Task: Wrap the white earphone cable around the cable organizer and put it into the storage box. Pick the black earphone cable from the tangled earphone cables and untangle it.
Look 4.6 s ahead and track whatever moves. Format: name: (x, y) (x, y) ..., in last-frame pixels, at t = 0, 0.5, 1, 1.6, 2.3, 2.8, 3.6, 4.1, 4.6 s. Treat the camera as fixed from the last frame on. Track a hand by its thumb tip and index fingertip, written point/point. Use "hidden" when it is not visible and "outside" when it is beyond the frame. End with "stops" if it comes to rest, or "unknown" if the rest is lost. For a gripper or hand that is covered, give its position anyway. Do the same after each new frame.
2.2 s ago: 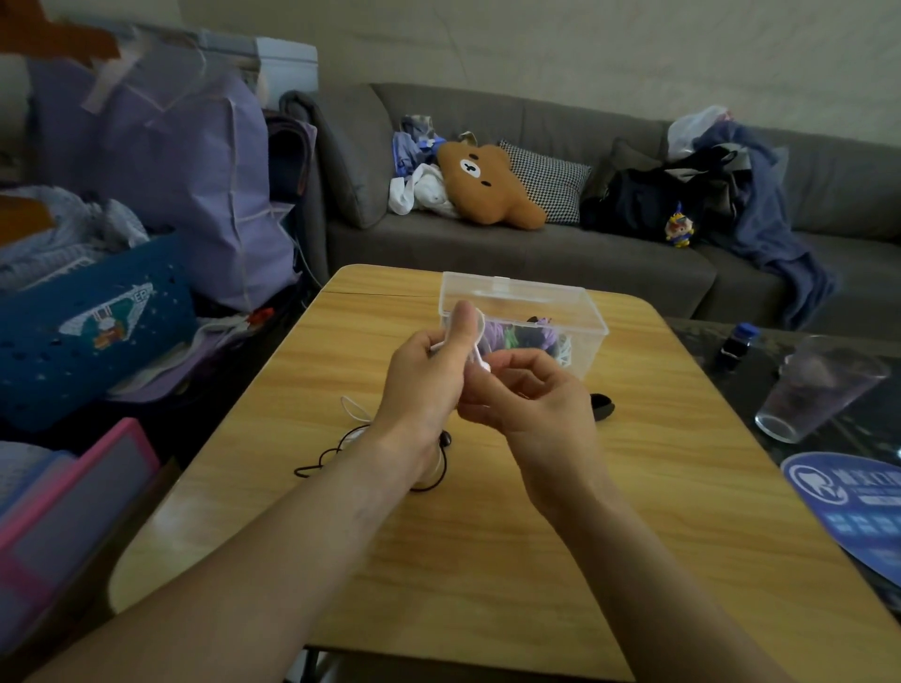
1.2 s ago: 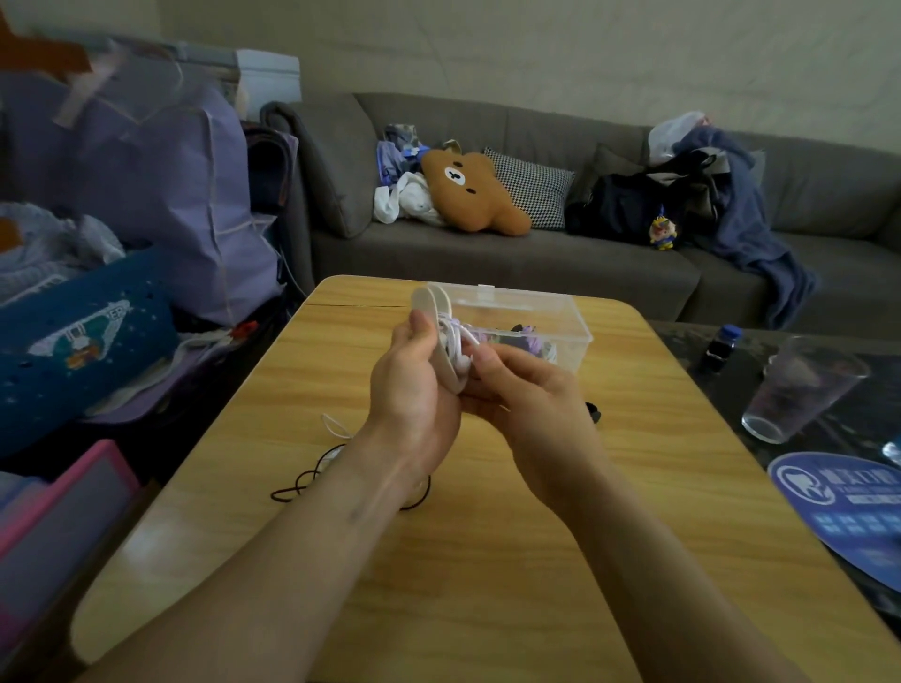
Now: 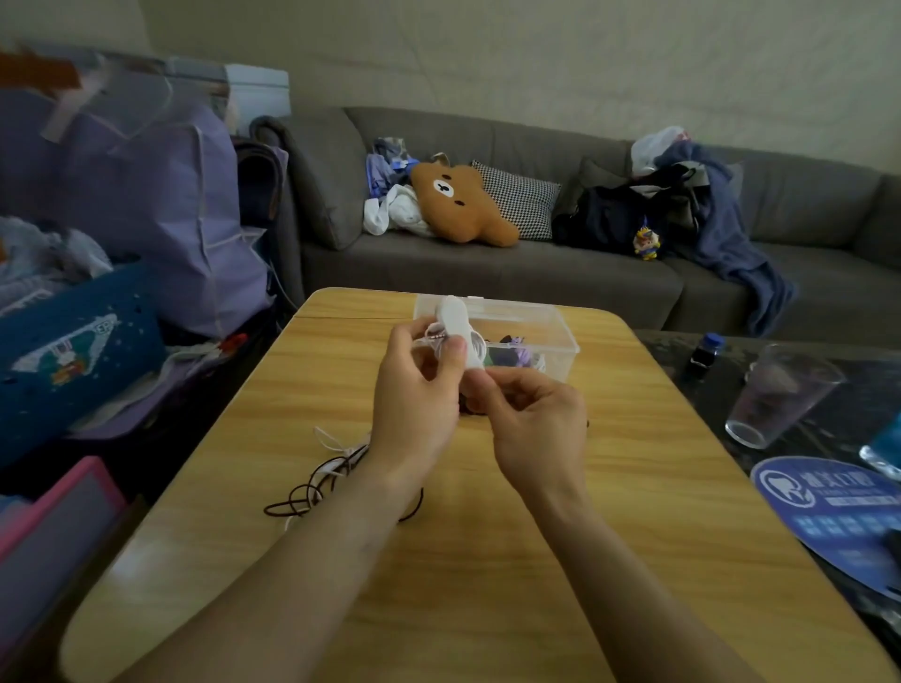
white cable organizer with white earphones: (456, 335) (486, 302) (480, 341) stops
black earphone cable: (310, 494) (310, 494) (368, 514) (403, 455) (437, 422) (480, 395) (494, 439) (459, 431) (458, 428)
loose white earphone cable: (332, 462) (332, 462) (387, 492) (404, 428) (392, 420) (391, 377) (331, 404) (364, 443) (353, 454)
left hand: (457, 329)/(444, 313) (440, 363)/(440, 370) (432, 400)/(407, 380) (406, 386)/(412, 385) (347, 348)/(352, 362) (280, 345)/(294, 367) (470, 432)/(462, 450) (380, 389)/(382, 403) (378, 401)/(373, 412)
right hand: (474, 371)/(471, 371) (498, 307)/(507, 312) (480, 277)/(481, 307) (416, 461)/(424, 399) (526, 403)/(523, 384) (598, 369)/(584, 386) (551, 358)/(519, 372) (577, 370)/(562, 378) (619, 359)/(624, 369)

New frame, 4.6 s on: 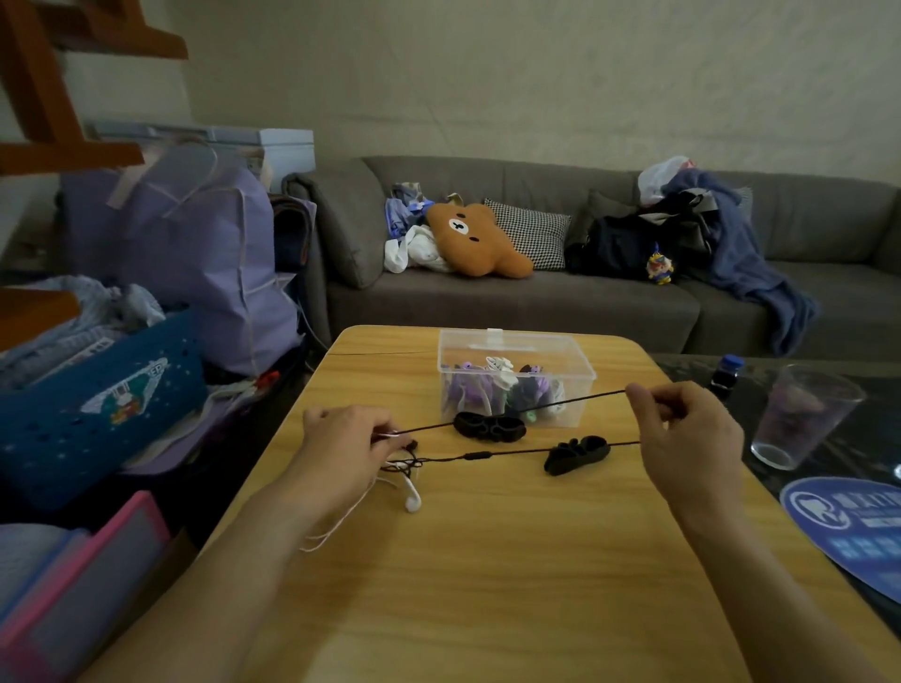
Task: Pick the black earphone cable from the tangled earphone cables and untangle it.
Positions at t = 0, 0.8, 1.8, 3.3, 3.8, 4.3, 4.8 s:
black earphone cable: (486, 453) (438, 510) (461, 462) (549, 478) (545, 458) (548, 470) (542, 498)
loose white earphone cable: (387, 482) (391, 548) (412, 529) (419, 526) (400, 469) (428, 485) (467, 482)
left hand: (410, 431)/(406, 441) (471, 444)/(450, 493) (468, 472)/(472, 465) (446, 465)/(452, 487) (400, 410)/(392, 443) (393, 408)/(408, 372) (501, 445)/(507, 428)
right hand: (633, 385)/(639, 394) (459, 459)/(450, 464) (452, 463)/(437, 417) (589, 389)/(559, 401) (618, 386)/(605, 410) (575, 389)/(578, 403) (545, 404)/(537, 411)

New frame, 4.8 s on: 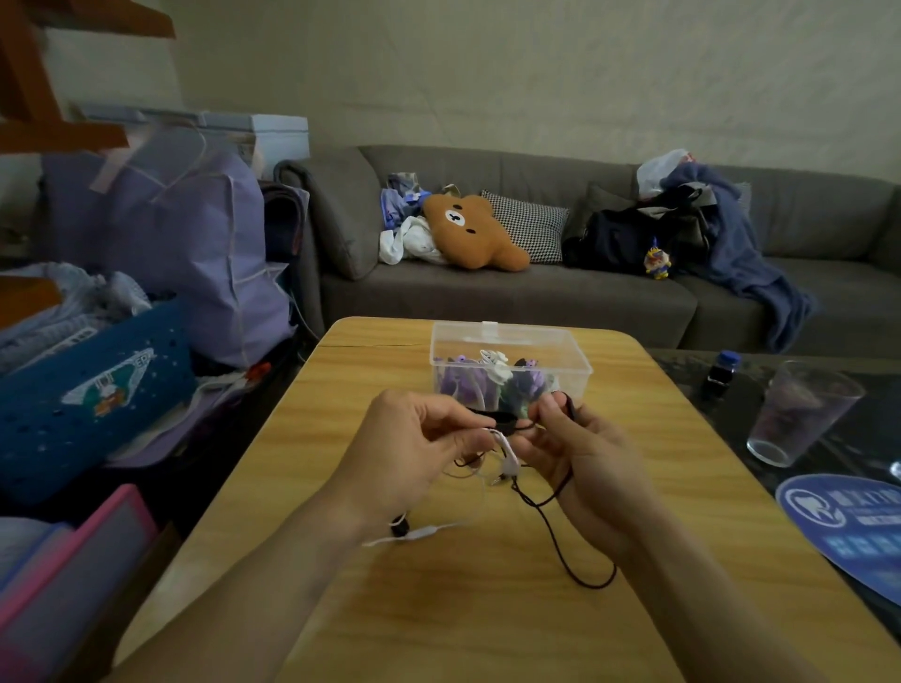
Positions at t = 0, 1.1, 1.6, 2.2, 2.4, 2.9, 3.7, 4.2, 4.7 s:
black earphone cable: (535, 496) (526, 455) (501, 503) (501, 501) (502, 499) (509, 491) (502, 497) (515, 487) (515, 483)
loose white earphone cable: (458, 479) (427, 505) (421, 505) (410, 515) (411, 513) (415, 516) (418, 524) (422, 509) (414, 512)
left hand: (493, 440)/(500, 423) (471, 428)/(464, 418) (456, 405)/(464, 408) (473, 438)/(472, 416) (470, 438)/(474, 415) (478, 443)/(485, 412) (458, 435)/(486, 406) (467, 420)/(477, 421) (430, 396)/(400, 327)
right hand: (540, 398)/(531, 405) (484, 454)/(524, 382) (485, 438)/(486, 425) (482, 442)/(491, 428) (481, 440)/(487, 430) (497, 423)/(503, 428) (489, 440)/(483, 409) (520, 425)/(509, 423) (511, 417)/(500, 428)

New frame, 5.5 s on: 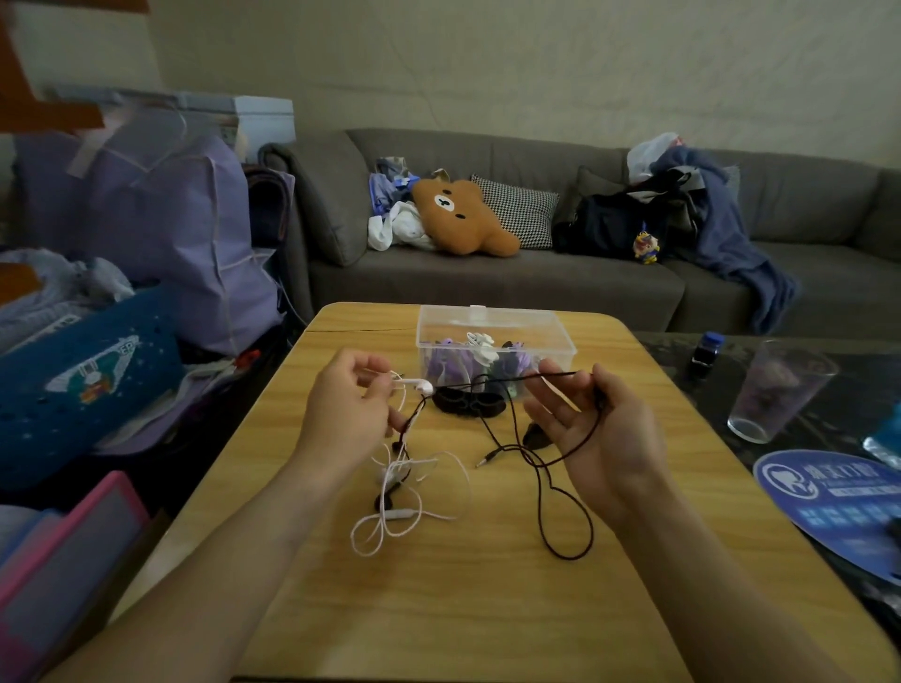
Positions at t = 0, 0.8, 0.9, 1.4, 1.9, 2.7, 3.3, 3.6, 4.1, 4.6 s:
black earphone cable: (529, 451) (540, 456) (544, 455) (488, 447) (506, 453) (517, 465) (519, 467) (522, 466) (548, 472) (572, 465)
loose white earphone cable: (401, 486) (396, 511) (387, 504) (384, 484) (398, 431) (413, 514) (408, 512) (416, 504) (411, 518) (377, 460)
left hand: (384, 372)/(390, 362) (446, 448)/(449, 455) (442, 438)/(447, 439) (417, 415)/(423, 410) (386, 367)/(395, 394) (490, 447)/(497, 436) (458, 437)/(446, 428) (457, 426)/(443, 422) (436, 428)/(426, 433) (401, 495)/(396, 447)
right hand: (590, 368)/(578, 386) (655, 366)/(639, 376) (637, 369)/(621, 384) (487, 433)/(487, 442) (509, 390)/(516, 417) (550, 363)/(546, 375) (560, 360)/(556, 370) (577, 356)/(567, 369) (638, 365)/(619, 380) (669, 357)/(653, 367)

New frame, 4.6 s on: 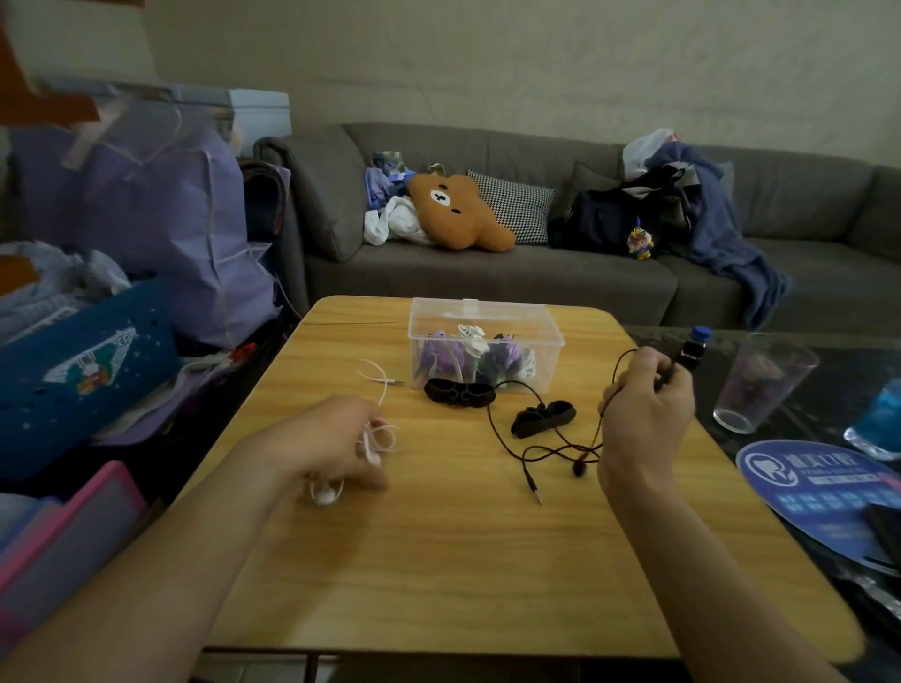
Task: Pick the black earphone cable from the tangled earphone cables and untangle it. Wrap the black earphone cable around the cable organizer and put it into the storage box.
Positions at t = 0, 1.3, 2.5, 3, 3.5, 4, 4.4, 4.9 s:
black earphone cable: (556, 451) (485, 474) (476, 440) (472, 463) (494, 442) (517, 363) (493, 452) (512, 438)
loose white earphone cable: (366, 444) (362, 375) stops
left hand: (392, 480)/(388, 435) (451, 410)/(461, 420) (349, 358)/(369, 370) (441, 403)/(445, 402) (399, 368)/(394, 380) (324, 357)/(319, 391) (386, 371)/(344, 332) (483, 440)/(492, 449)
right hand: (650, 347)/(634, 356) (456, 364)/(433, 400) (552, 371)/(551, 389) (498, 403)/(481, 408) (551, 356)/(551, 356) (611, 361)/(604, 381) (524, 373)/(561, 409) (603, 339)/(557, 368)

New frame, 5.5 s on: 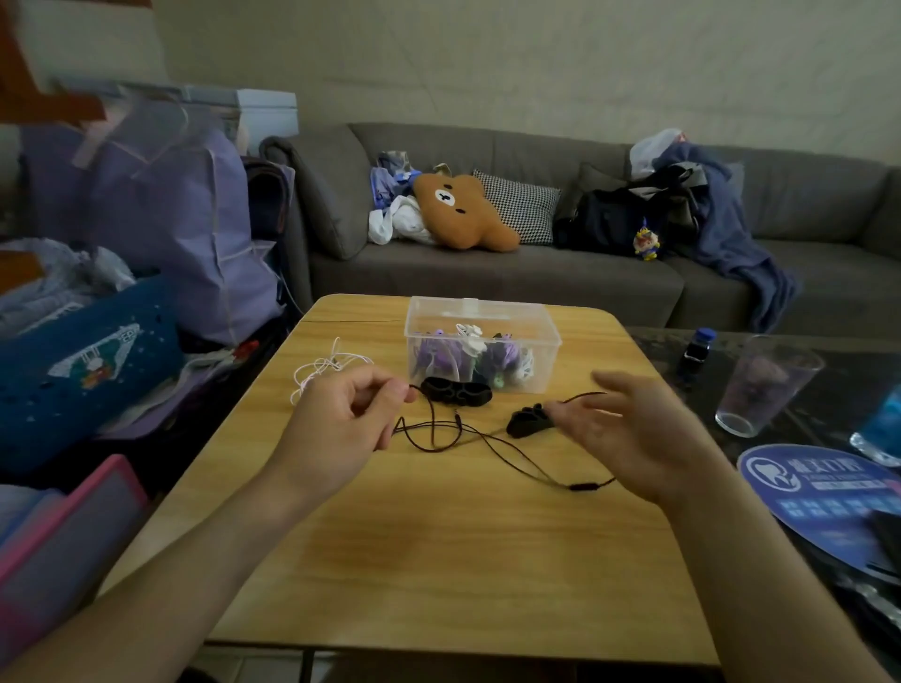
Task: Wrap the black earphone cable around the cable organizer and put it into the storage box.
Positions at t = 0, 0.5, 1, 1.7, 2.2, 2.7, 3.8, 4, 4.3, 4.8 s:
black earphone cable: (479, 437) (456, 421) (516, 454) (485, 471) (469, 448) (439, 441) (444, 422) (419, 437) (526, 523) (497, 486)
left hand: (399, 380)/(412, 399) (448, 394)/(447, 432) (422, 400)/(418, 439) (444, 408)/(430, 447) (451, 435)/(474, 435) (428, 399)/(451, 395) (440, 403)/(470, 384) (429, 399)/(442, 382) (438, 434)/(463, 436) (444, 433)/(437, 459)
right hand: (587, 376)/(573, 381) (441, 422)/(440, 436) (629, 356)/(603, 366) (457, 402)/(454, 370) (474, 399)/(472, 410) (440, 453)/(422, 457) (443, 437)/(452, 468) (415, 462)/(409, 472) (443, 442)/(445, 454) (462, 430)/(467, 431)

